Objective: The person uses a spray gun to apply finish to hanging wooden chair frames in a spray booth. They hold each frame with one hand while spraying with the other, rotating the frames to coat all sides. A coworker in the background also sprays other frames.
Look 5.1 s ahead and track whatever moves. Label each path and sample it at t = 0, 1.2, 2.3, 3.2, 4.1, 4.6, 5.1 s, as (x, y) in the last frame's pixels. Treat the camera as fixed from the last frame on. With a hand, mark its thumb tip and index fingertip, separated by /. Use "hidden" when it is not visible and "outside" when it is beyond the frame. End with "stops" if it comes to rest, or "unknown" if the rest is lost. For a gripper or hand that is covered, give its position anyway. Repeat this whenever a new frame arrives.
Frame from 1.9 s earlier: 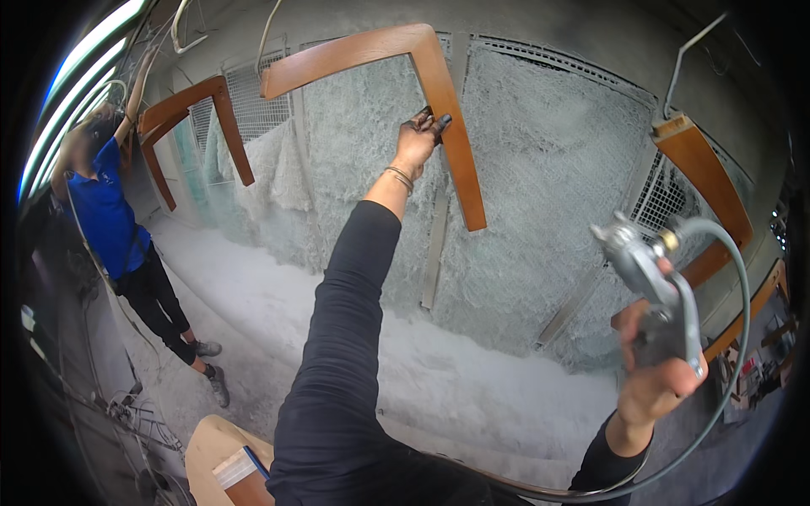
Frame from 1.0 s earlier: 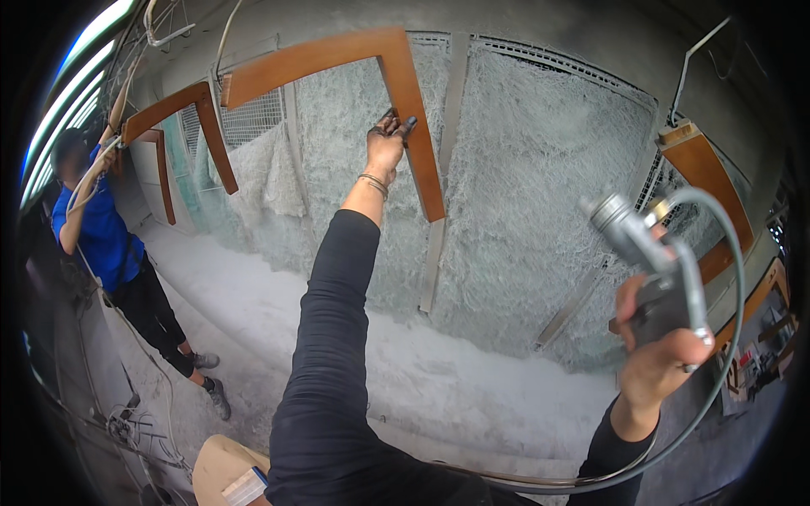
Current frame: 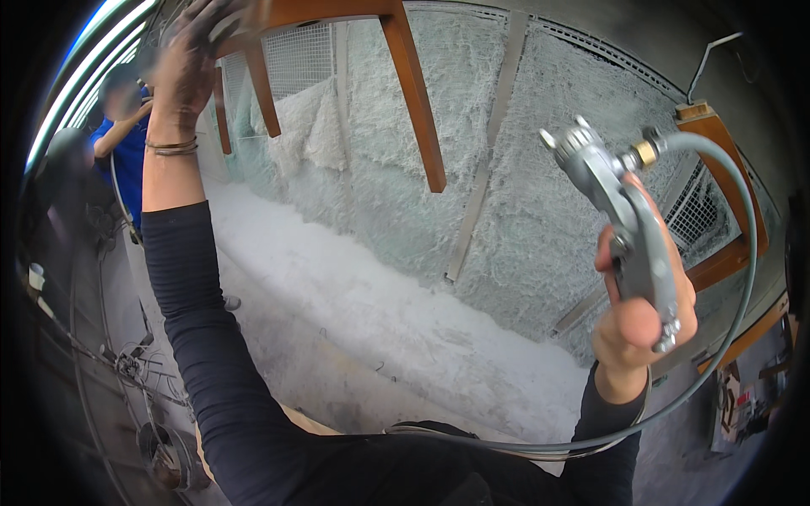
metal spray gun: (623, 215) (529, 419) (562, 462) (562, 463) (562, 453) (560, 456) (560, 460)
L-shaped wooden chair frame: (394, 23) (317, 47) stops
left hand: (204, 4)/outside (441, 398)/(433, 396) (427, 425)/(438, 427) (459, 444)/(462, 439) (455, 439)/(459, 432) (460, 437)/(463, 433) (449, 441)/(455, 443)
right hand: (610, 333)/(628, 196) (539, 407)/(534, 426) (571, 462)/(562, 474) (575, 460)/(566, 476) (572, 452)/(566, 461) (570, 457)/(561, 464) (570, 457)/(559, 468)

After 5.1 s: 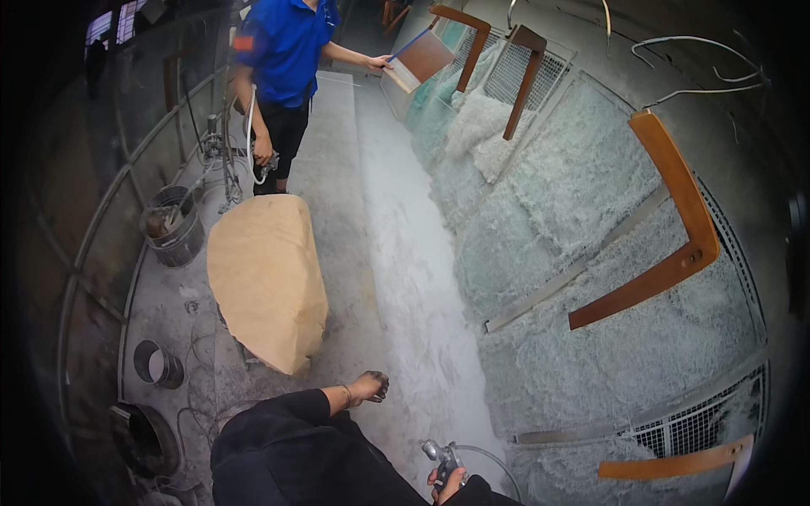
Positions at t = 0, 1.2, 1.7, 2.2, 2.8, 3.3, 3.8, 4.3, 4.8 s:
metal spray gun: (444, 463) (447, 464) (450, 465) (450, 464) (450, 463) (449, 464) (449, 465) (418, 466) (374, 451)
left hand: (386, 377)/(388, 385) (398, 387)/(402, 391) (397, 387)/(402, 389) (395, 388)/(402, 388) (394, 388)/(401, 388) (392, 388)/(399, 389) (400, 386)/(405, 389) (361, 390)/(366, 396) (333, 404)/(333, 404)
right hand: (455, 467)/(435, 472) (468, 469)/(439, 474) (468, 470)/(439, 474) (468, 469)/(440, 472) (469, 468)/(441, 471) (459, 469)/(438, 475) (453, 472)/(437, 479) (419, 470)/(408, 478) (370, 449)/(364, 453)

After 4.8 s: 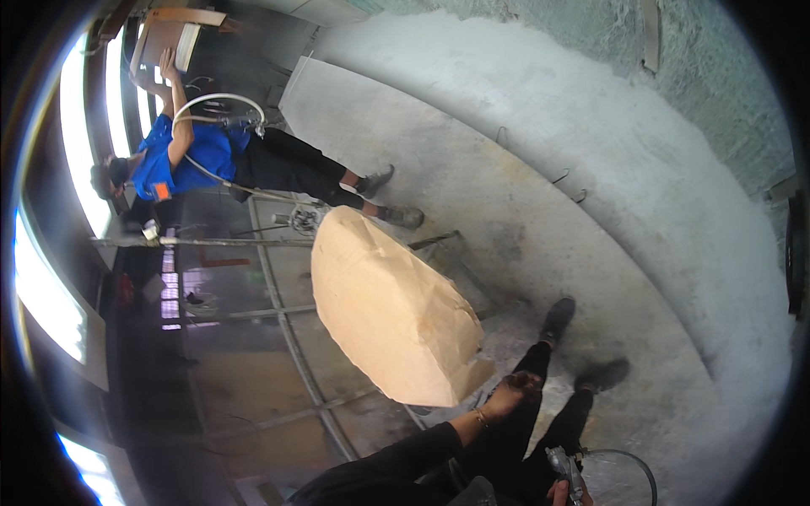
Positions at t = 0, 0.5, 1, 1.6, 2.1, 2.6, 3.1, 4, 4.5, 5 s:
metal spray gun: (568, 473) (541, 435) (567, 478) outside outside (452, 490) (460, 425) (561, 412) (689, 387) hidden
left hand: (534, 386)/(538, 381) (513, 369)/(516, 367) (546, 368)/(557, 367) (488, 379)/(500, 369) (501, 351)/(510, 340) (422, 277)/(433, 269) (405, 284)/(395, 268) (433, 297)/(403, 287) (433, 295)/(399, 280) outside
right hand: (557, 480)/(555, 480) (530, 447)/(543, 430) (563, 479)/(555, 485) outside outside (452, 502)/(457, 498) (445, 422)/(467, 422) (554, 397)/(560, 391) (697, 381)/(674, 383) unknown

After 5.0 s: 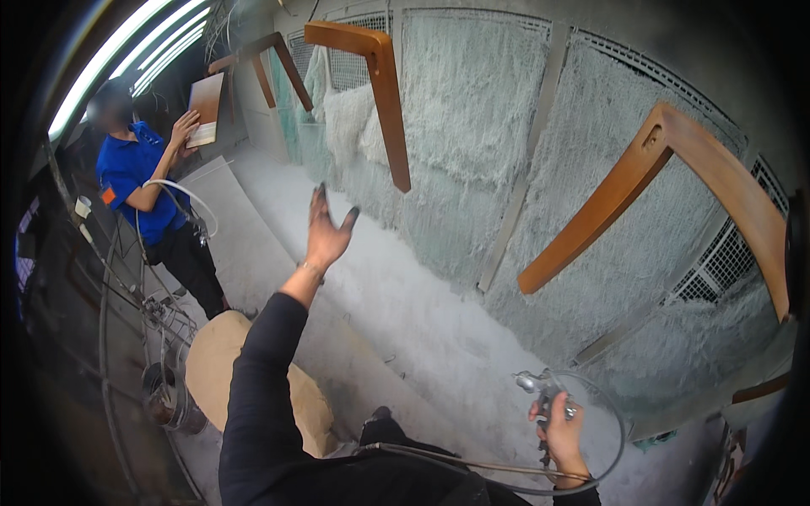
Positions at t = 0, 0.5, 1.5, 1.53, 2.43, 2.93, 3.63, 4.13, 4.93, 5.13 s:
metal spray gun: (544, 396) (587, 342) (462, 182) (458, 181) (414, 164) (417, 151) (339, 92) (322, 41) (348, 113) (324, 137)
L-shaped wooden chair frame: (381, 58) (381, 58) (271, 105) (269, 106) (233, 88) (226, 82) (251, 70) (255, 78) (251, 64) (258, 65)
left hand: (354, 212)/(321, 185) (408, 125)/(366, 116) (255, 123)/(277, 126) (255, 123)/(276, 126) (260, 140)/(262, 126) (249, 148)/(244, 128) (237, 121)/(235, 105) (242, 112)/(241, 94) (270, 114)/(272, 104) (278, 112)/(282, 105)
right hand: (562, 389)/(539, 407) (611, 377)/(579, 354) (424, 215)/(499, 170) (415, 216)/(489, 168) (390, 200)/(441, 160) (401, 175)/(447, 129) (311, 93)/(366, 73) (295, 24)/(343, 37) (301, 120)/(387, 98) (291, 147)/(352, 128)

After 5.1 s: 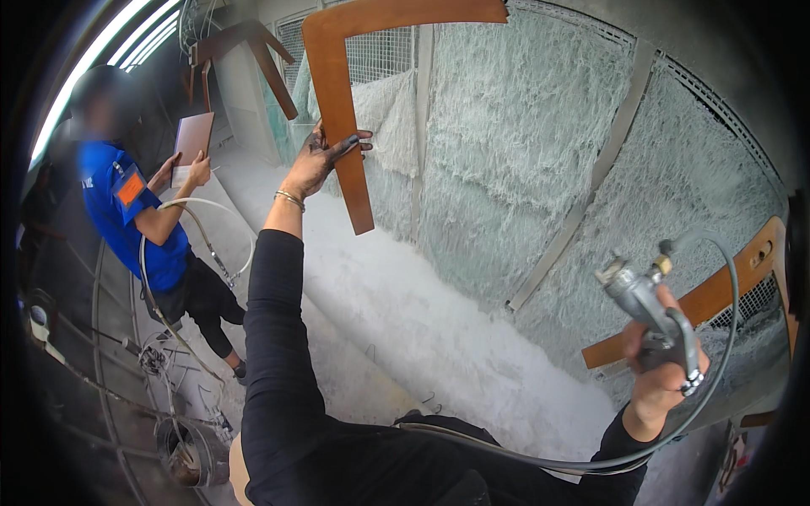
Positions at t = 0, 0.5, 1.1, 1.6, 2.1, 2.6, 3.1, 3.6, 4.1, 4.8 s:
metal spray gun: (652, 316) (583, 363) (701, 345) (562, 385) (723, 345) (573, 317) (659, 272) (617, 258) (510, 272) (486, 206)
L-shaped wooden chair frame: (325, 40) (341, 106) (339, 106) (365, 121) (409, 85) (397, 58) (354, 45) (425, 27) (437, 26) (369, 36)
left hand: (350, 135)/(349, 121) (324, 135)/(369, 143) (324, 137)/(360, 138) (358, 150)/(359, 132) (408, 139)/(387, 105) (398, 119)/(358, 88) (193, 44)/(187, 43) (225, 49)/(232, 40) (250, 51)/(256, 43) (214, 62)/(218, 52)
right hand: (674, 389)/(656, 282) (568, 431)/(590, 336) (689, 455)/(681, 325) (546, 416)/(561, 361) (690, 449)/(716, 325) (549, 362)/(582, 284) (675, 404)/(678, 246) (635, 408)/(645, 224) (525, 415)/(543, 233) (506, 308)/(528, 176)

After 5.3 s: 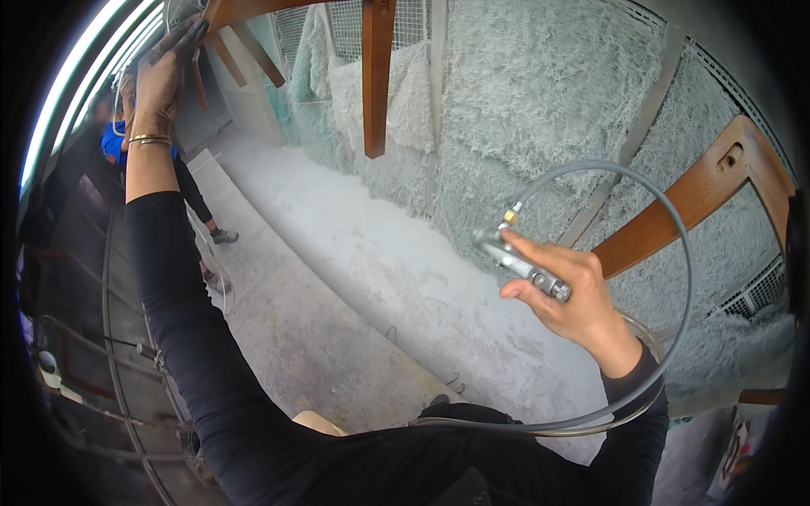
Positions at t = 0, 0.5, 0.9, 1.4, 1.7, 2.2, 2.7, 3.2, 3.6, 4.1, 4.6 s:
metal spray gun: (519, 263) (429, 184) (439, 268) (562, 372) (586, 398) (690, 430) (704, 435) (714, 433) (733, 435) hidden (748, 432)
L-shaped wooden chair frame: (377, 25) (311, 82) (294, 80) (759, 199) stops
L-shaped wooden chair frame: (730, 159) (730, 159) (730, 159) (730, 159) (730, 159) (730, 159) (623, 129) (737, 178) hidden hidden hidden
left hand: (198, 27)/(200, 17) outside outside (453, 260)/(457, 270) (516, 347)/(519, 340) (579, 366)/(583, 354) (558, 145)/(509, 98) (532, 185)/(489, 136) (706, 337)/(669, 295) (691, 338)/(656, 298) (641, 296)/(605, 270)
right hand: (502, 294)/(510, 229) (404, 237)/(410, 157) (419, 326)/(429, 243) (570, 393)/(559, 365) (583, 406)/(574, 398) (686, 438)/(672, 434) (700, 445)/(704, 422) (714, 449)/(712, 419) unknown

